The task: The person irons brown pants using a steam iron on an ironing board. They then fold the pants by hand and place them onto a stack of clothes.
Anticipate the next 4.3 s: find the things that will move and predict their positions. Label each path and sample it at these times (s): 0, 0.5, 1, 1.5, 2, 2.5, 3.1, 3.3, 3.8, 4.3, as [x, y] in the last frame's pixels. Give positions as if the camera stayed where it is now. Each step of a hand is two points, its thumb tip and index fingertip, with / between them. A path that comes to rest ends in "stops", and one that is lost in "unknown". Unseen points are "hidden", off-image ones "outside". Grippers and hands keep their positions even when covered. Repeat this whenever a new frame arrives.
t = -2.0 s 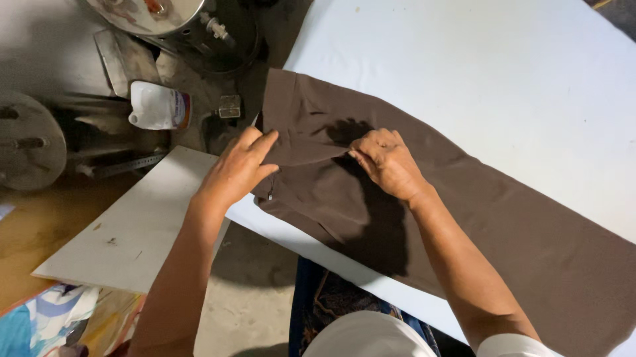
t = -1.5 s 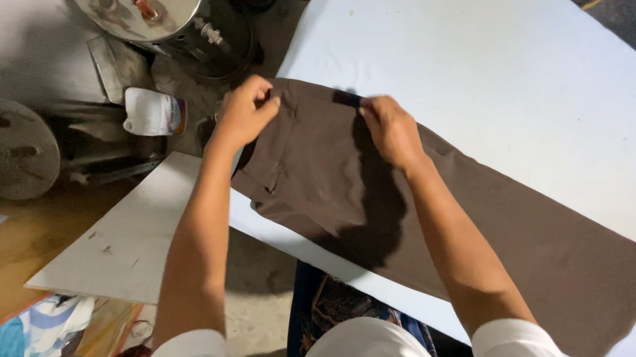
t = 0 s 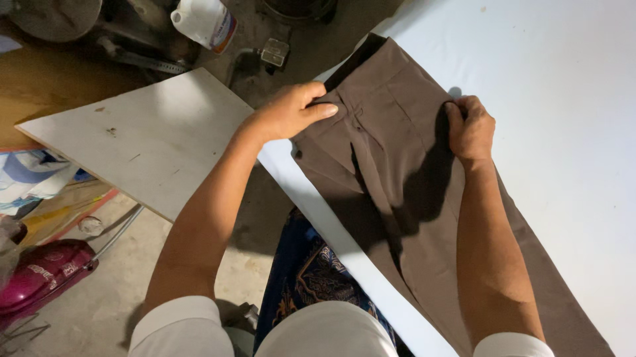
brown pants: [432, 213] [451, 217] [435, 214] [481, 227] [489, 235] [503, 241] [503, 246] [494, 240] [498, 232] [499, 242]
left hand: [335, 110]/[315, 104] [327, 103]/[321, 94] [306, 115]/[292, 110] [289, 117]/[279, 96] [315, 114]/[309, 97] [369, 90]/[354, 87] [340, 99]/[343, 89] [349, 82]/[347, 95] [365, 63]/[364, 59] [384, 56]/[378, 44]
right hand: [449, 103]/[457, 102] [359, 158]/[368, 150] [317, 175]/[322, 169] [430, 131]/[431, 125] [495, 162]/[509, 148] [501, 189]/[511, 183] [499, 208]/[505, 199] [508, 207]/[518, 196] [533, 194]/[538, 191] [535, 188]/[541, 189]

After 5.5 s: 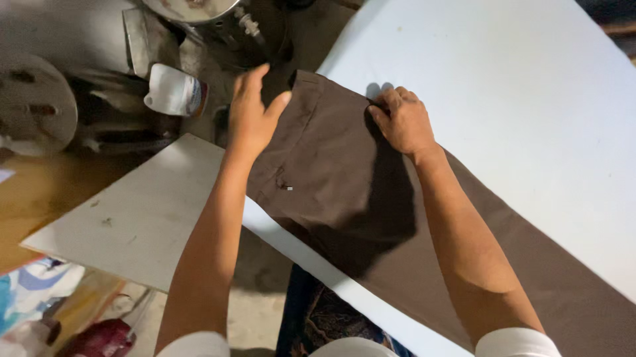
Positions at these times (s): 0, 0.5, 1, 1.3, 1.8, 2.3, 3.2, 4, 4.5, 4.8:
brown pants: [417, 223] [402, 228] [398, 232] [392, 238] [404, 221] [405, 220] [452, 226] [442, 220] [481, 238] [496, 247]
left hand: [286, 94]/[265, 66] [280, 173]/[276, 178] [267, 188]/[266, 190] [266, 184]/[266, 187] [265, 179]/[250, 172] [258, 151]/[251, 145] [270, 157]/[246, 147] [262, 147]/[233, 129] [424, 286]/[442, 266] [458, 296]/[470, 291]
right hand: [372, 106]/[379, 98] [368, 96]/[373, 95] [369, 93]/[375, 92] [361, 100]/[370, 92] [297, 178]/[296, 166] [269, 191]/[272, 174] [388, 206]/[407, 175] [436, 247]/[463, 227] outside outside

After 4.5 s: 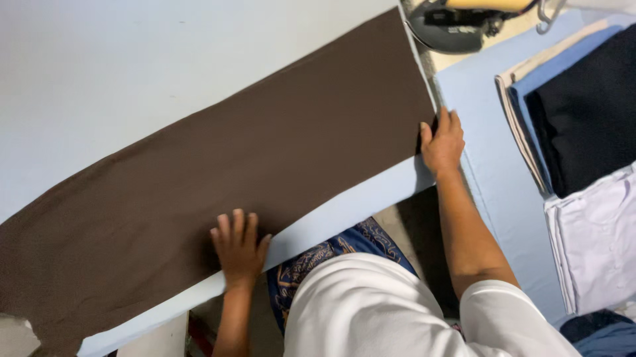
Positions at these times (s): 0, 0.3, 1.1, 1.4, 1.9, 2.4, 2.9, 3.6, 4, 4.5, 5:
brown pants: [229, 174] [246, 159] [242, 144] [225, 145] [235, 157] [221, 147] [224, 157] [209, 176] [189, 181] [176, 179] [184, 175]
left hand: [269, 236]/[251, 215] [290, 208]/[284, 197] [299, 195]/[295, 185] [249, 127]/[244, 116] [224, 88]/[220, 86] [268, 109]/[251, 86] [313, 210]/[294, 188] [202, 252]/[191, 245] [197, 241]/[188, 234] [190, 241]/[185, 242] [185, 236]/[179, 237]
right hand: [421, 125]/[441, 107] [434, 123]/[442, 121] [431, 117]/[441, 111] [383, 40]/[378, 22] [382, 12]/[383, 10] [339, 56]/[342, 22] [323, 123]/[325, 90] [265, 200]/[267, 195] [251, 191]/[254, 185] [255, 206]/[239, 195] [354, 143]/[348, 131]

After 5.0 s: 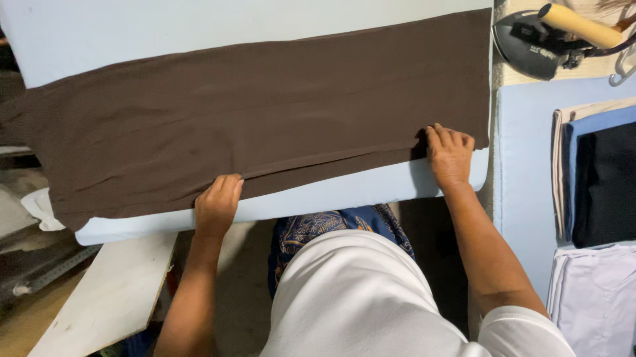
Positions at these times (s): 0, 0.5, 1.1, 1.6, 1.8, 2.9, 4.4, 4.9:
brown pants: [258, 119] [280, 113] [286, 110] [271, 120] [283, 108] [274, 116] [262, 161] [222, 163]
left hand: [241, 180]/[236, 179] [244, 177]/[239, 176] [250, 179]/[244, 178] [216, 145]/[216, 148] [227, 166]/[225, 166] [266, 198]/[258, 192] [264, 207]/[231, 190] [177, 232]/[152, 227]
right hand: [430, 142]/[429, 127] [359, 177]/[364, 167] [448, 142]/[446, 132] [524, 23]/[513, 13] [558, 31]/[553, 26] [479, 155]/[486, 130] [324, 173]/[315, 147] [233, 163]/[222, 144]

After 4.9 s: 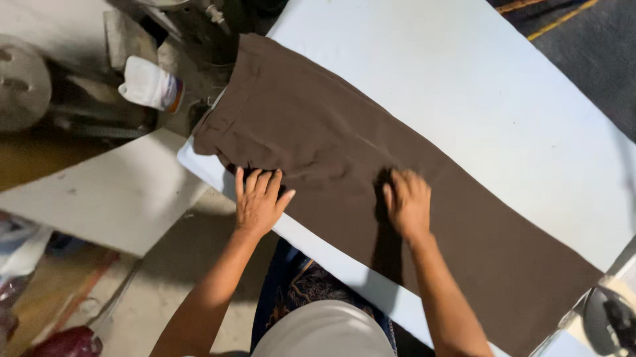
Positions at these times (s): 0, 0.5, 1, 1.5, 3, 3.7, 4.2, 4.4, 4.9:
brown pants: [383, 183] [390, 187] [389, 193] [389, 185] [398, 180] [410, 190] [408, 194] [416, 195] [404, 194]
left hand: [293, 192]/[279, 170] [291, 61]/[290, 56] [295, 58]/[291, 59] [367, 176]/[373, 142] [399, 214]/[398, 176] [241, 134]/[237, 134] [225, 130]/[214, 134] [231, 134]/[210, 130] [377, 210]/[374, 192]
right hand: [385, 188]/[393, 170] [388, 112]/[394, 109] [393, 111]/[399, 109] [438, 183]/[471, 169] [546, 313]/[540, 320] [555, 318]/[551, 323] [561, 326]/[556, 328] [567, 326]/[562, 328] [562, 263]/[559, 260]

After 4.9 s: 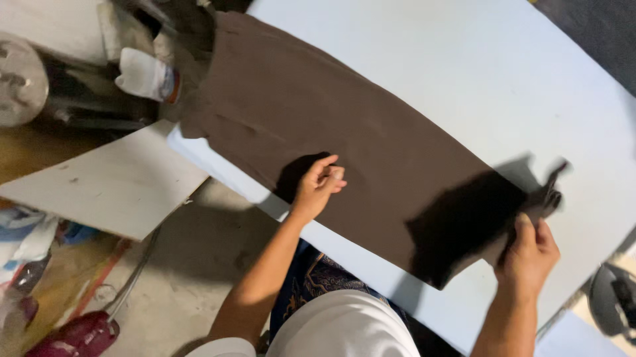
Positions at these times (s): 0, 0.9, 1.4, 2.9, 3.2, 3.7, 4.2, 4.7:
brown pants: [368, 159] [279, 149] [286, 153] [273, 135] [265, 139] [278, 144] [271, 139] [281, 138]
left hand: [338, 173]/[336, 157] [209, 181]/[204, 174] [238, 187]/[188, 180] [291, 227]/[285, 217] [320, 237]/[318, 232] [328, 242]/[327, 242] [336, 249]/[335, 255] [346, 255]/[341, 267]
right hand: [521, 217]/[518, 214] [288, 116]/[287, 98] [250, 95]/[253, 80] [396, 117]/[401, 110] [382, 130]/[389, 119] [391, 140]/[398, 137] [395, 132]/[398, 121] [411, 136]/[408, 128]

